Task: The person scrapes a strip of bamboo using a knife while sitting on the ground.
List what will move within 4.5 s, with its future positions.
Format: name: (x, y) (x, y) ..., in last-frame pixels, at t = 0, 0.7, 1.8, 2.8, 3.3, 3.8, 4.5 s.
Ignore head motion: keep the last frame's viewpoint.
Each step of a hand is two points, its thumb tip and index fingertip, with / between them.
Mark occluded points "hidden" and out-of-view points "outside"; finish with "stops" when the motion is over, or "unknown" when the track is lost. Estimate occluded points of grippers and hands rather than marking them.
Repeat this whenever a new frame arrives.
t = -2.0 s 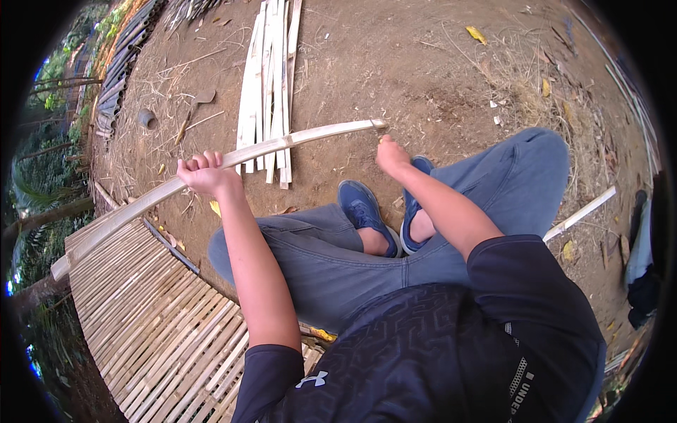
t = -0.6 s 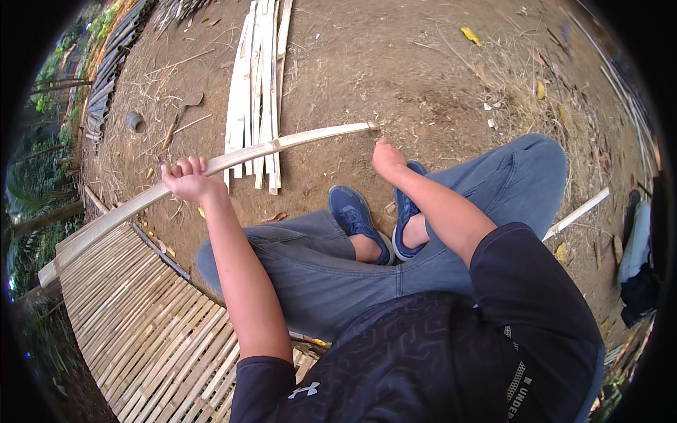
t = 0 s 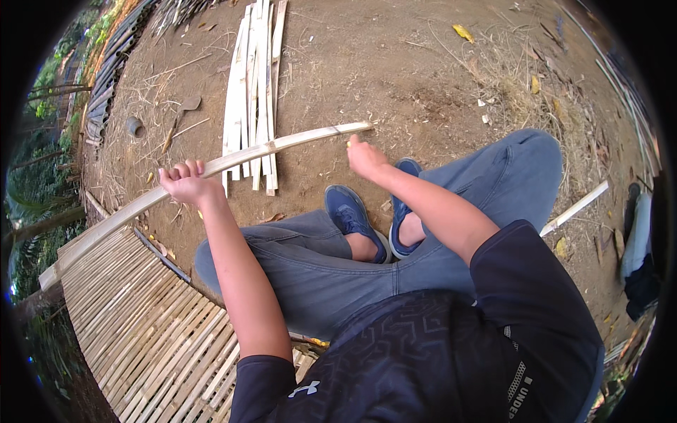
long flat bamboo strip: (219, 165) (223, 161) (220, 162) (220, 149) (215, 163) stops
knife with yellow handle: (348, 137) (363, 133) (377, 133) (385, 138) (307, 133) (323, 136) (366, 130)
left hand: (160, 172)/(176, 179) (163, 167)/(179, 178) (162, 169)/(179, 180) (162, 152)/(181, 161) (159, 165)/(173, 161) (166, 162)/(179, 168) (172, 165)/(181, 176)
right hand: (356, 151)/(360, 146) (368, 146)/(372, 141) (380, 146)/(382, 143) (384, 149)/(390, 143) (320, 145)/(330, 136) (328, 151)/(338, 145) (363, 142)/(371, 137)

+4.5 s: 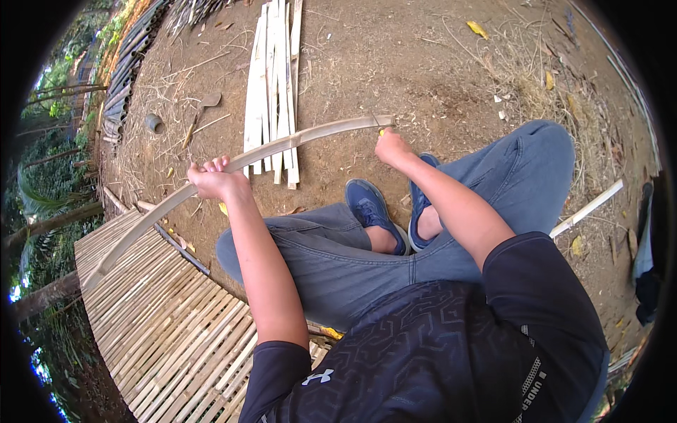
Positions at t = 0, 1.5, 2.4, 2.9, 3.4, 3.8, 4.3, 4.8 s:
long flat bamboo strip: (239, 162) (208, 188) (207, 179) (206, 183) (207, 191) (209, 187) (208, 190) (216, 180)
knife with yellow handle: (380, 128) (349, 111) (319, 120) (311, 132) (288, 141) (291, 137) (297, 134) (325, 125)
left hand: (194, 165)/(203, 174) (196, 176)/(209, 177) (200, 164)/(212, 166) (199, 170)/(210, 173) (199, 181)/(208, 184) (197, 179)/(205, 180) stops
right hand: (377, 139)/(385, 134) (358, 132)/(365, 129) (330, 132)/(343, 132) (324, 147)/(337, 141) (300, 152)/(315, 144) (301, 146)/(315, 138) (310, 146)/(326, 137) (334, 136)/(345, 133)

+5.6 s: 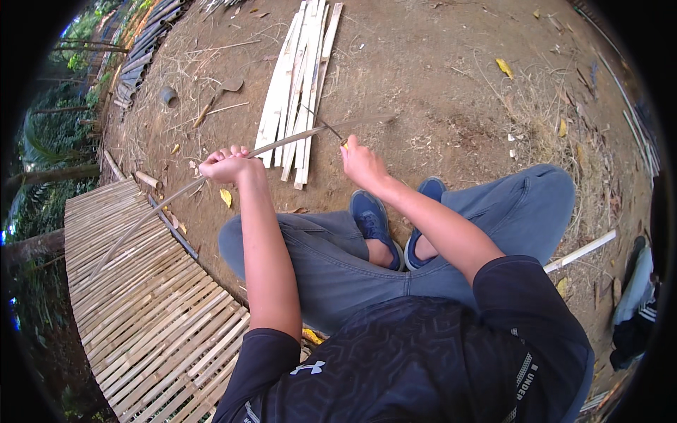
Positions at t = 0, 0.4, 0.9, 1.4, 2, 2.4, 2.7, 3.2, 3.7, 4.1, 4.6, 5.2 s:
knife with yellow handle: (336, 134) (324, 140) (342, 138) (368, 133) (342, 138) (362, 130) (369, 129) (344, 133) (343, 131) (332, 137) (332, 133) (347, 129)
right hand: (342, 148)/(352, 150) (334, 154)/(342, 156) (343, 150)/(350, 154) (366, 142)/(372, 144) (347, 149)/(356, 153) (366, 139)/(372, 141) (376, 141)/(378, 142) (351, 147)/(357, 150) (346, 146)/(354, 148) (342, 148)/(349, 149) (341, 149)/(349, 150) (360, 146)/(361, 143)

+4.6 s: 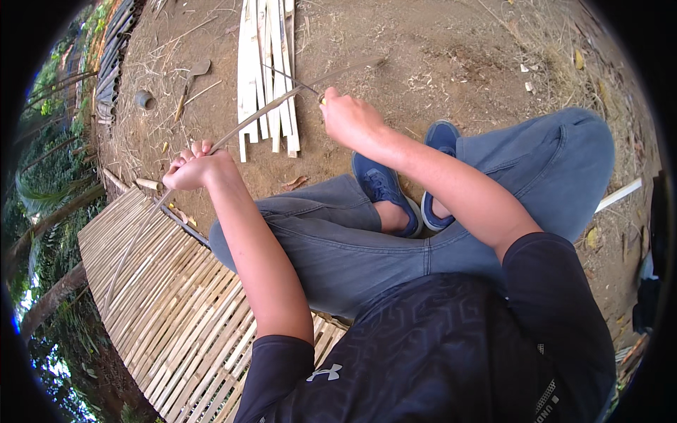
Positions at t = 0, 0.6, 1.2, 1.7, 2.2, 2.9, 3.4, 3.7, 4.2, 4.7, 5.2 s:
long flat bamboo strip: (219, 144) (229, 128) (230, 131) (227, 135) (228, 129) (227, 129) (225, 130) (225, 131) (226, 135) (222, 128) (224, 139)
knife with yellow handle: (311, 90) (328, 82) (326, 82) (330, 82) (363, 72) (366, 70) (381, 67) (377, 69) (378, 73) (392, 67) (336, 81)
left hand: (173, 166)/(183, 166) (174, 167)/(182, 162) (177, 169)/(183, 164) (175, 169)/(181, 164) (170, 163)/(177, 162) (173, 160)/(180, 160) (173, 159)/(180, 160) (170, 162)/(179, 158) (172, 159)/(179, 161) (168, 152)/(177, 154) (174, 163)/(184, 165)
right hand: (326, 106)/(337, 105) (348, 98)/(349, 94) (341, 98)/(350, 102) (348, 100)/(350, 103) (373, 91)/(371, 87) (370, 79)/(378, 79) (389, 80)/(394, 79) (370, 89)/(375, 83) (395, 81)/(402, 80) (395, 79)/(403, 74) (357, 96)/(357, 93)

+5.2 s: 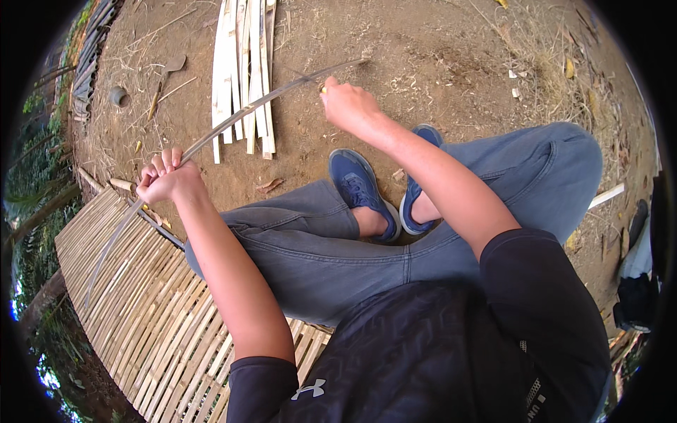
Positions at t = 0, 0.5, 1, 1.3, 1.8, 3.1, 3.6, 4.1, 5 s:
long flat bamboo strip: (197, 146) (194, 142) (191, 141) (192, 139) (191, 130) (181, 159) (180, 164) (152, 179) (136, 181)
knife with yellow handle: (316, 82) (323, 78) (332, 74) (369, 73) (386, 80) (364, 82) (343, 73) (357, 64) (286, 87)
left hand: (145, 173)/(155, 176) (135, 168)/(147, 172) (135, 165)/(145, 169) (137, 164)/(147, 168) (131, 155)/(142, 160) (133, 178)/(143, 181) (137, 180)/(147, 182) (114, 187)/(145, 174) (130, 156)/(145, 165)
right hand: (338, 100)/(338, 96) (338, 97)/(344, 93) (344, 95)/(351, 90) (370, 87)/(378, 84) (389, 87)/(396, 83) (371, 98)/(380, 92) (359, 91)/(370, 89) (368, 81)/(378, 88) (295, 105)/(313, 97)

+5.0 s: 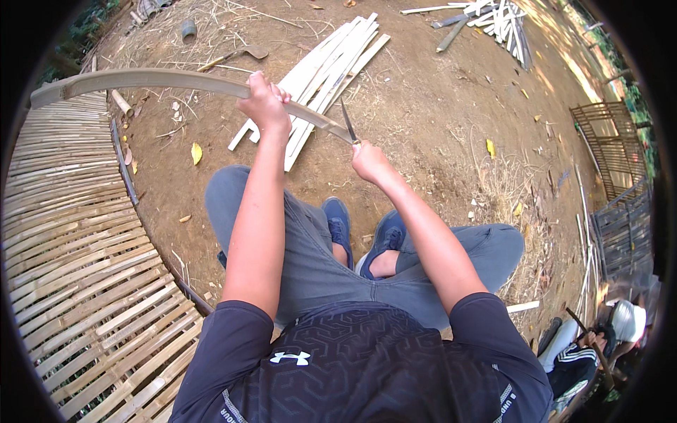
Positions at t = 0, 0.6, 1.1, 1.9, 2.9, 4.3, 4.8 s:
long flat bamboo strip: (241, 91) (246, 91) (255, 94) (284, 99) (265, 108) (245, 99) (246, 98)
knife with yellow handle: (352, 132) (358, 126) (381, 129) (411, 154) (411, 163) (404, 189) (404, 189)
left hand: (258, 73)/(264, 89) (263, 72)/(266, 93) (254, 72)/(257, 94) (253, 68)/(252, 92) (228, 74)/(239, 90) (245, 75)/(249, 91) (245, 74)/(249, 85)
right hand: (352, 146)/(359, 150) (352, 151)/(360, 154) (354, 153)/(358, 156) (372, 175)/(373, 173) (393, 177)/(395, 176) unknown

